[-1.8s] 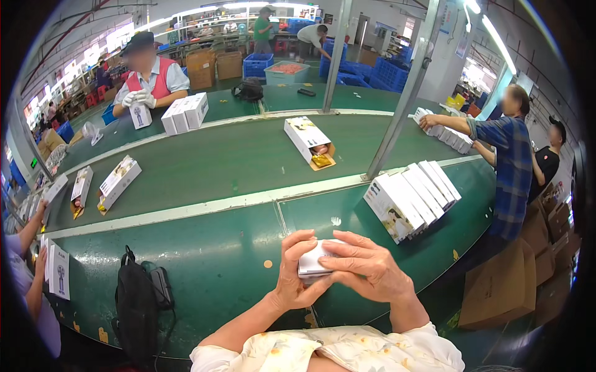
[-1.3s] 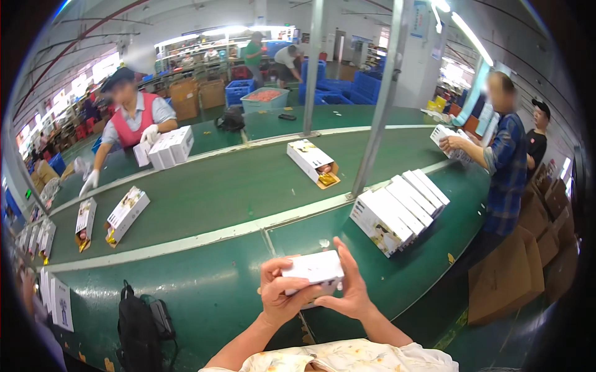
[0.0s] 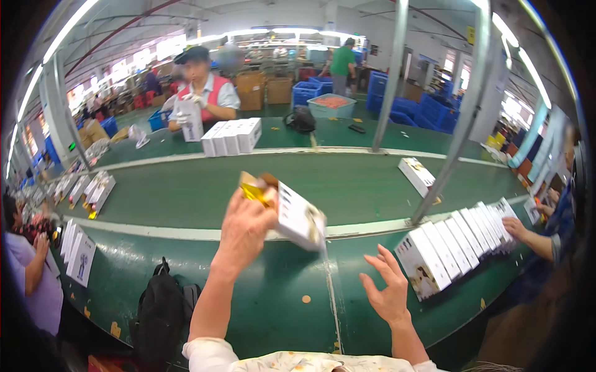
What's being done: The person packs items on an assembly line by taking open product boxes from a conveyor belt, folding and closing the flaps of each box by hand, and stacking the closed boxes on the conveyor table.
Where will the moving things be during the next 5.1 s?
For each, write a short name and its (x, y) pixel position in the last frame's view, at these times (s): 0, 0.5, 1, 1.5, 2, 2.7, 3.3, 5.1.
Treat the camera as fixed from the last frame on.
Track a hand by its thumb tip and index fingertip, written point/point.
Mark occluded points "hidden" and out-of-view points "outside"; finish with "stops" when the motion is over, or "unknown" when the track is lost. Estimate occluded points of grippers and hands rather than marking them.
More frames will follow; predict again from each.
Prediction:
white product box: (291, 214) (394, 322) (384, 312) (380, 312) (369, 316) (364, 311) (353, 309) (377, 284)
left hand: (267, 220)/(272, 219) (334, 282)/(361, 265) (331, 293)/(334, 289) (310, 284)/(336, 266) (337, 292)/(345, 288) (346, 319)/(351, 290) (355, 314)/(331, 297) (335, 264)/(330, 249)
right hand: (365, 278)/(371, 258) (346, 306)/(368, 260) (333, 315)/(367, 269) (373, 300)/(373, 263) (364, 308)/(359, 295) (366, 314)/(361, 303) (367, 311)/(360, 300) (373, 305)/(395, 273)

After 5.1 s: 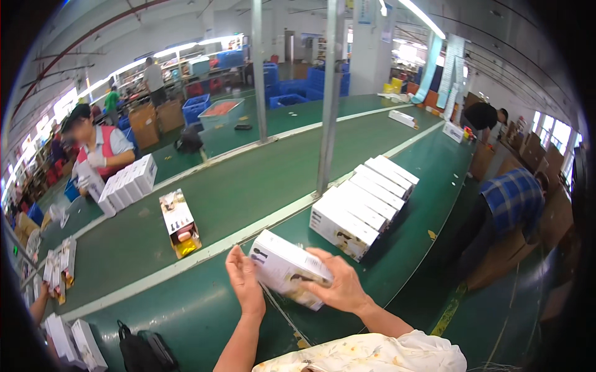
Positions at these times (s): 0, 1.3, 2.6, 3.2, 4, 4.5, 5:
white product box: (289, 269) (357, 220) stops
white product box: (180, 221) (180, 219) (143, 370) (123, 369) hidden hidden hidden
left hand: (253, 263)/(244, 251) (183, 228)/(184, 229) (181, 324)/(185, 317) (184, 327)/(182, 308) (149, 342)/(146, 344) (133, 367)/(122, 344) outside/(103, 358)
right hand: (307, 286)/(311, 249) (323, 236)/(324, 215) (215, 348)/(210, 306) (216, 310)/(205, 288) (167, 369)/(147, 353) (143, 371)/(123, 361) outside/(106, 365)

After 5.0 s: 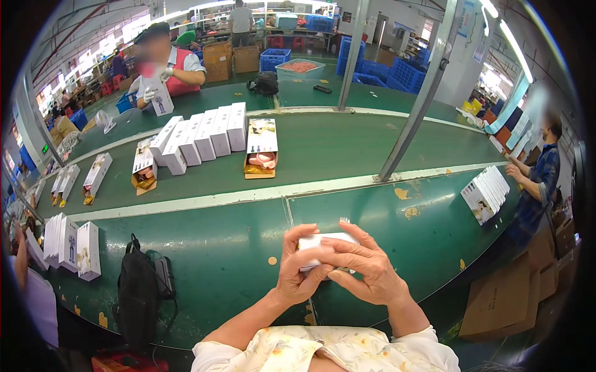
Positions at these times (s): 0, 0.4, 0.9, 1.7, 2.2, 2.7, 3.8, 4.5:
white product box: (326, 253) (313, 247) (424, 223) (403, 240) stops
white product box: (262, 147) (262, 147) (272, 148) (185, 282) (146, 287) (126, 289) (100, 286) (89, 280)
left hand: (332, 268)/(324, 246) (293, 219)/(286, 201) (254, 161)/(257, 162) (156, 235)/(166, 233) (104, 266)/(96, 256) (86, 279)/(85, 267) (76, 271)/(70, 271) (62, 283)/(56, 262)
right hand: (330, 275)/(321, 257) (328, 256)/(346, 209) (423, 235)/(433, 207) (171, 289)/(178, 245) (140, 300)/(153, 259) (117, 300)/(128, 266) (71, 294)/(62, 276) (60, 281)/(50, 270)

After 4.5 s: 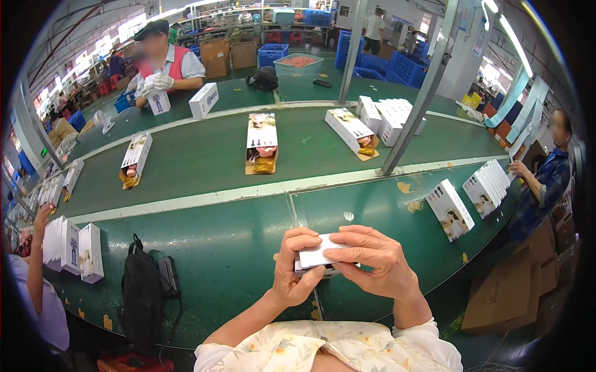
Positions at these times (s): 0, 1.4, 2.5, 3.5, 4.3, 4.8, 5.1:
white product box: (321, 256) (337, 251) stops
white product box: (262, 141) (237, 150) (99, 283) (69, 270) (50, 266) (46, 260) (74, 266)
left hand: (321, 270)/(316, 240) (223, 142)/(230, 139) (112, 278)/(112, 271) (82, 263)/(79, 252) (67, 263)/(65, 260) (61, 271)/(54, 255) (61, 237)/(59, 221)
right hand: (337, 264)/(329, 253) (318, 235)/(323, 201) (131, 298)/(136, 256) (93, 270)/(91, 250) (65, 275)/(58, 264) (63, 282)/(57, 261) (81, 276)/(83, 248)

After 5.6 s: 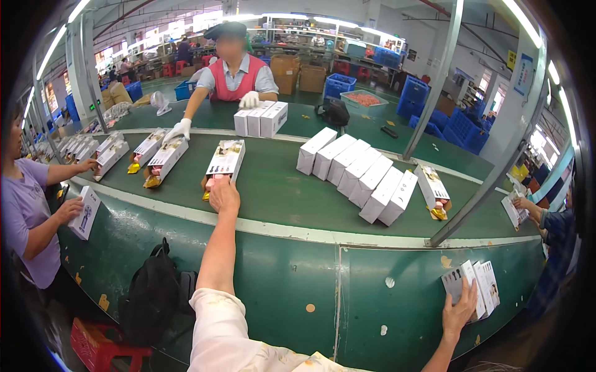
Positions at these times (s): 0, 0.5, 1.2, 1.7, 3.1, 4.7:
white product box: (463, 290) (421, 285) stops
white product box: (224, 166) (261, 216) (183, 298) (162, 275) (59, 219) (40, 194)
left hand: (233, 182)/(228, 181) (246, 199)/(253, 196) (213, 260)/(216, 244) (139, 248)/(168, 229) (115, 253)/(114, 242) (77, 229)/(74, 223)
right hand: (452, 297)/(466, 277) (341, 288)/(364, 254) (215, 299)/(253, 269) (211, 288)/(236, 262) (114, 259)/(104, 241) (82, 240)/(83, 234)

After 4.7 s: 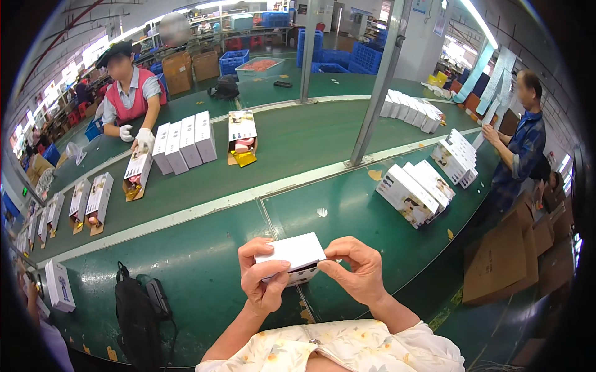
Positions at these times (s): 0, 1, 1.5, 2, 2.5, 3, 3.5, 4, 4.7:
white product box: (292, 259) (300, 253) (381, 219) (331, 234) stops
white product box: (99, 201) (99, 201) (99, 201) (98, 206) (129, 308) (91, 297) (78, 311) (63, 310) (49, 307)
left hand: (287, 273)/(286, 267) (218, 252)/(215, 246) (126, 216)/(109, 211) (105, 212)/(101, 211) (108, 299)/(103, 297) (68, 283)/(81, 267) (75, 299)/(69, 289) (69, 302)/(63, 301) (56, 315)/(49, 303)
right hand: (323, 267)/(326, 255) (251, 274)/(259, 235) (330, 231)/(331, 202) (206, 274)/(201, 250) (126, 295)/(134, 250) (90, 287)/(99, 258) (83, 304)/(74, 292) (68, 315)/(57, 305) (56, 314)/(50, 307)

